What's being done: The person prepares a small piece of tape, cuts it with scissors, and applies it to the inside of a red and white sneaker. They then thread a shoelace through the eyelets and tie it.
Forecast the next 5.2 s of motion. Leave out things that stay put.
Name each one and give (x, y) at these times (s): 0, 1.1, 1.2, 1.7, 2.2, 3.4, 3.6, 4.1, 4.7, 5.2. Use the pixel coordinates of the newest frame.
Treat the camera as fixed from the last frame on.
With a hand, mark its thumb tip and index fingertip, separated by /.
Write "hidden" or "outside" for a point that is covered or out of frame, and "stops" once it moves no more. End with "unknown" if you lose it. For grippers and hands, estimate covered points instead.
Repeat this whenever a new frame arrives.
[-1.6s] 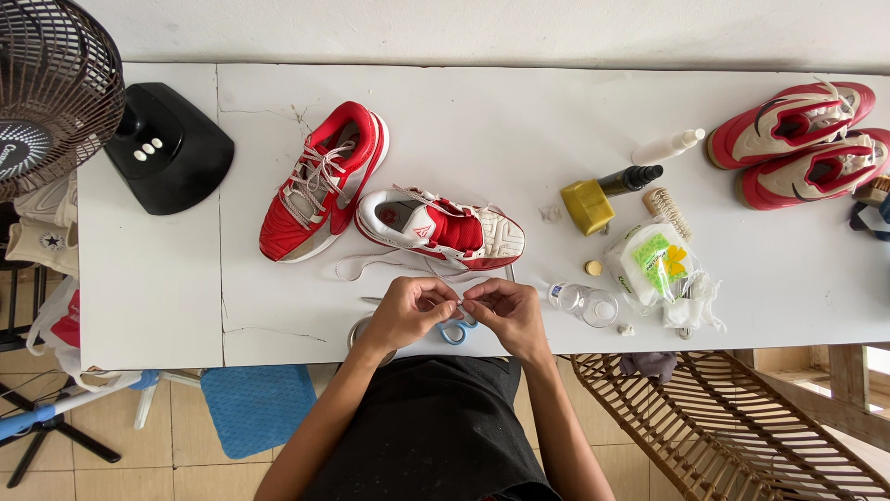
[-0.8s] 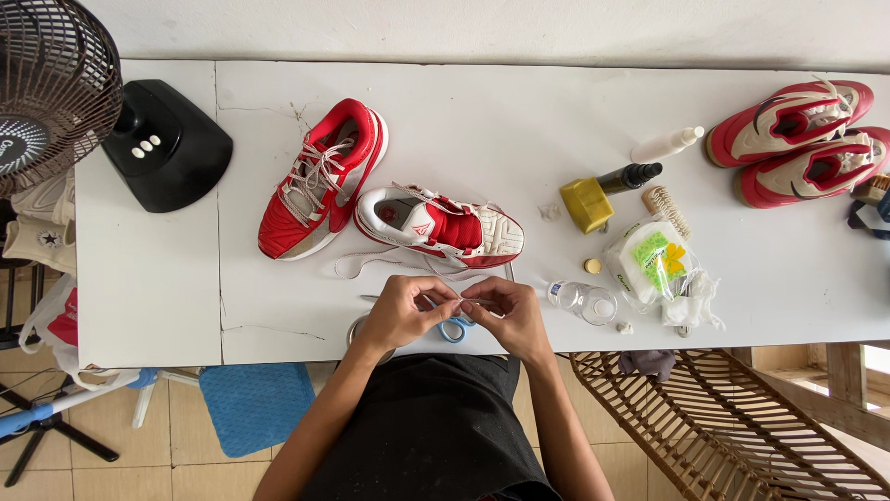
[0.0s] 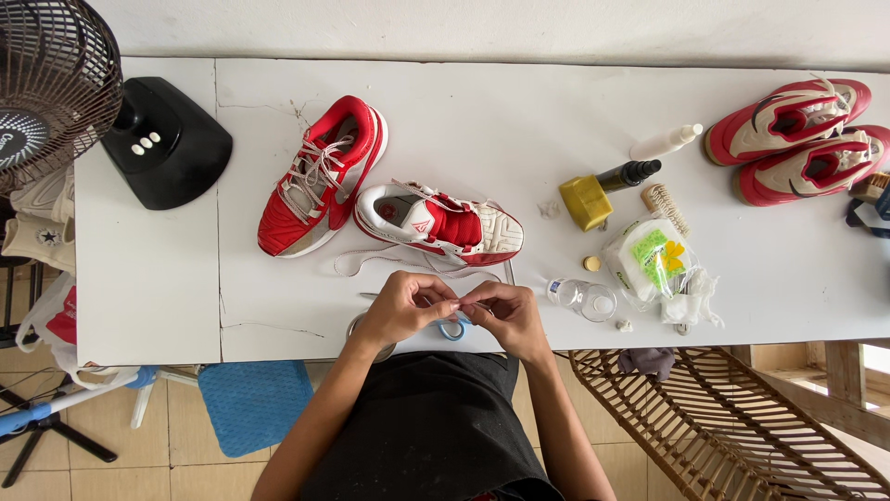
left hand: (459, 310)/(460, 305) (457, 335)/(459, 307) (466, 323)/(460, 301) (460, 301)/(450, 305) (454, 305)/(455, 310) (454, 314)/(455, 328) (454, 320)/(454, 326) (446, 316)/(456, 302) (467, 305)/(463, 294) (457, 301)/(454, 292)

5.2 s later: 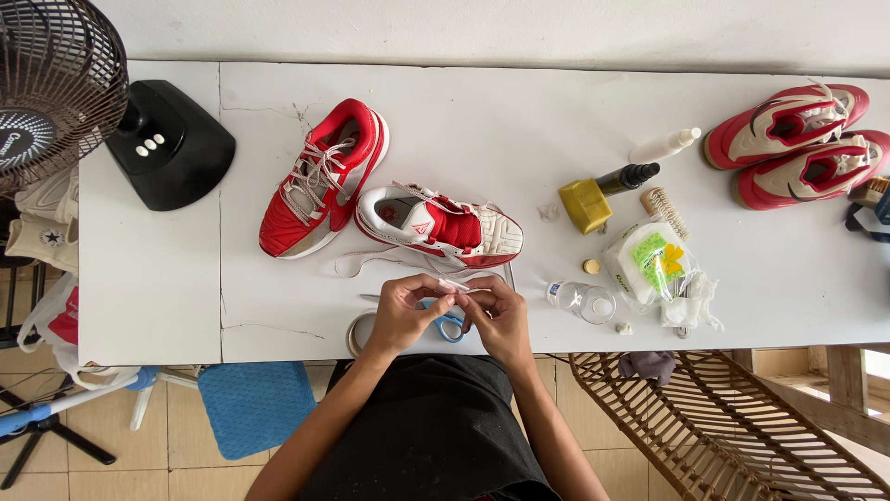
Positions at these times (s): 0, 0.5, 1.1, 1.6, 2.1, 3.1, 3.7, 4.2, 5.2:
left hand: (456, 302)/(454, 294) (447, 294)/(442, 272) (455, 302)/(447, 275) (459, 312)/(449, 283) (454, 308)/(444, 285) (452, 300)/(439, 286) (452, 305)/(441, 291) (459, 305)/(452, 284) (457, 298)/(448, 282)

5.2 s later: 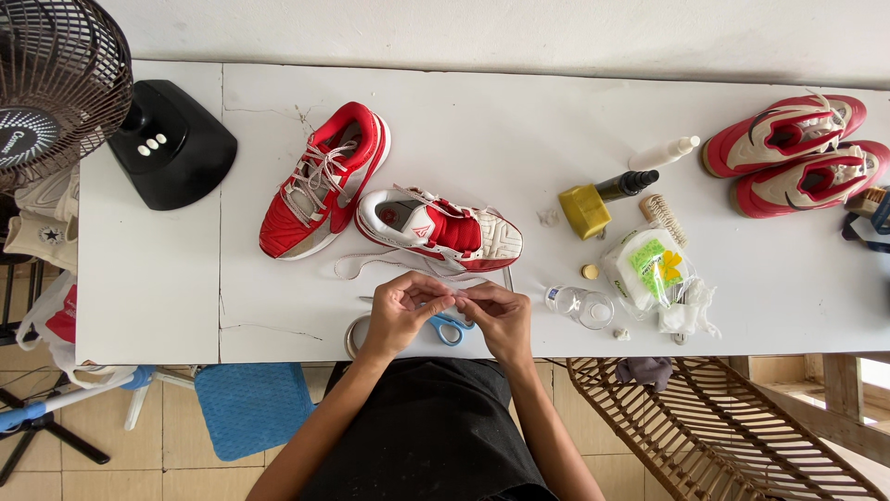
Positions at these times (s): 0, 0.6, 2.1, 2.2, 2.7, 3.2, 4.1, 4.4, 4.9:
left hand: (456, 302)/(448, 285) (451, 293)/(430, 261) (458, 307)/(448, 285) (455, 307)/(445, 283) (454, 312)/(441, 290) (453, 297)/(439, 281) (455, 308)/(441, 278) (455, 310)/(446, 287) (447, 307)/(442, 294)

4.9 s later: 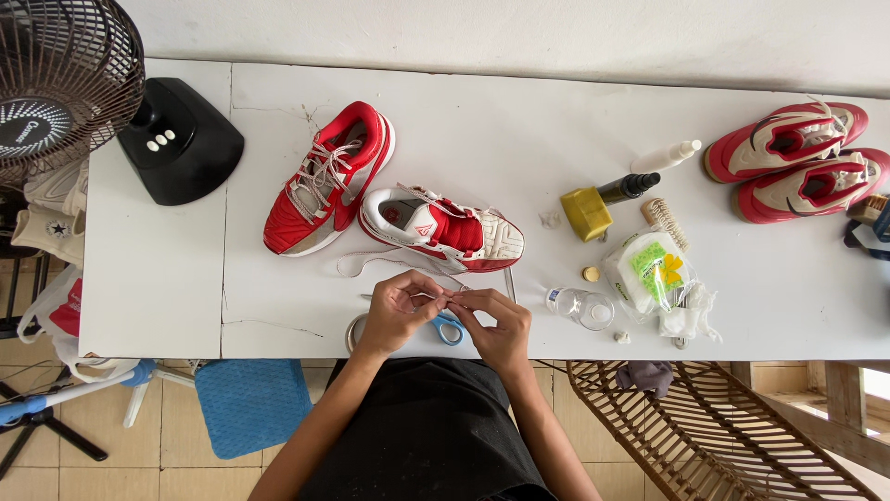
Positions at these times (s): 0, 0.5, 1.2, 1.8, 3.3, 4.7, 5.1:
white shoelace: (402, 263) (395, 262) (402, 262) (401, 260) (405, 257) (386, 233) (380, 245)
left hand: (448, 305)/(443, 291) (451, 304)/(442, 282) (450, 303)/(440, 291) (450, 302)/(445, 291) (454, 294)/(457, 300) (488, 252)/(484, 250) (465, 248)/(464, 253)
right hand: (450, 301)/(450, 300) (445, 301)/(451, 292) (453, 299)/(455, 289) (450, 301)/(453, 289) (453, 299)/(448, 296) (487, 257)/(487, 256) (488, 262)/(490, 264)

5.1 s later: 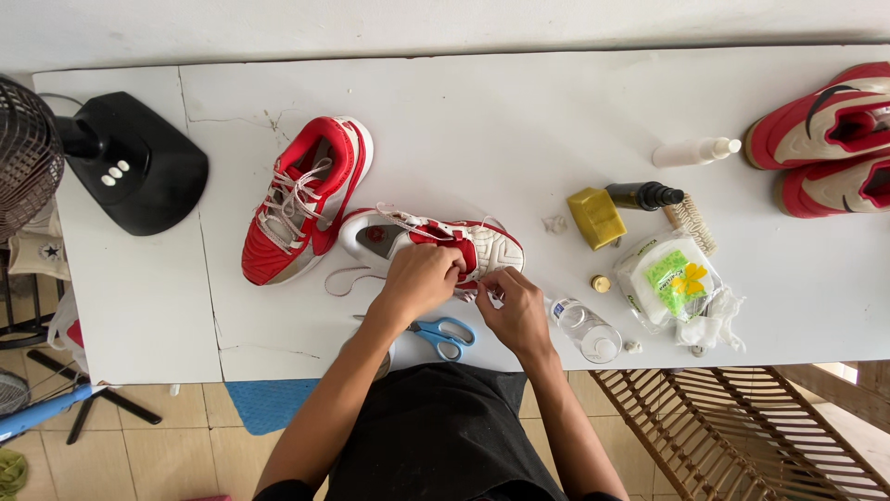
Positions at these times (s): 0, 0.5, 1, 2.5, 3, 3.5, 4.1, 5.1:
left hand: (457, 270)/(456, 273) (459, 270)/(463, 272) (460, 270)/(465, 274) (455, 270)/(466, 273) (456, 272)/(464, 270) (456, 267)/(463, 266) (456, 266)/(467, 278) (455, 279)/(474, 280)

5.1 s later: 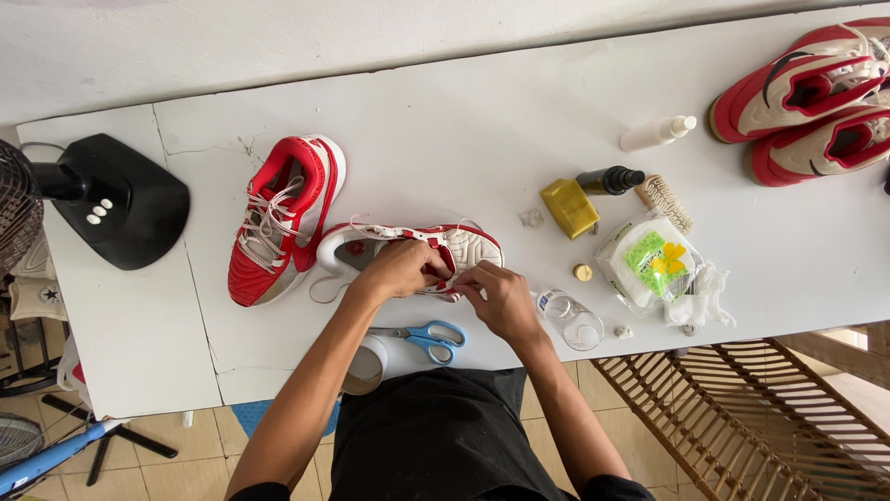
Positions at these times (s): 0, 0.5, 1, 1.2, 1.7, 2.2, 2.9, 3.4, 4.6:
white shoelace: (334, 292) (332, 293) (334, 293) (333, 294) (331, 295) (326, 295) (438, 283) (329, 274) (479, 291)
red and white sneaker with white toe: (414, 259) (413, 258) (412, 259) (411, 259) (408, 260) (408, 260) (409, 259) (408, 258) (369, 301)
left hand: (436, 283)/(454, 283) (438, 282)/(452, 282) (434, 282)/(441, 278) (433, 282)/(435, 279) (426, 289)/(431, 280) (424, 276)/(426, 278) (445, 281)/(443, 278) (224, 265)/(226, 266) (322, 308)/(309, 278)
right hand: (458, 285)/(459, 283) (457, 294)/(453, 281) (448, 296)/(447, 280) (452, 295)/(449, 279) (452, 297)/(449, 278) (448, 295)/(451, 279) (449, 291)/(453, 280) (456, 297)/(449, 284) (361, 263)/(362, 280)

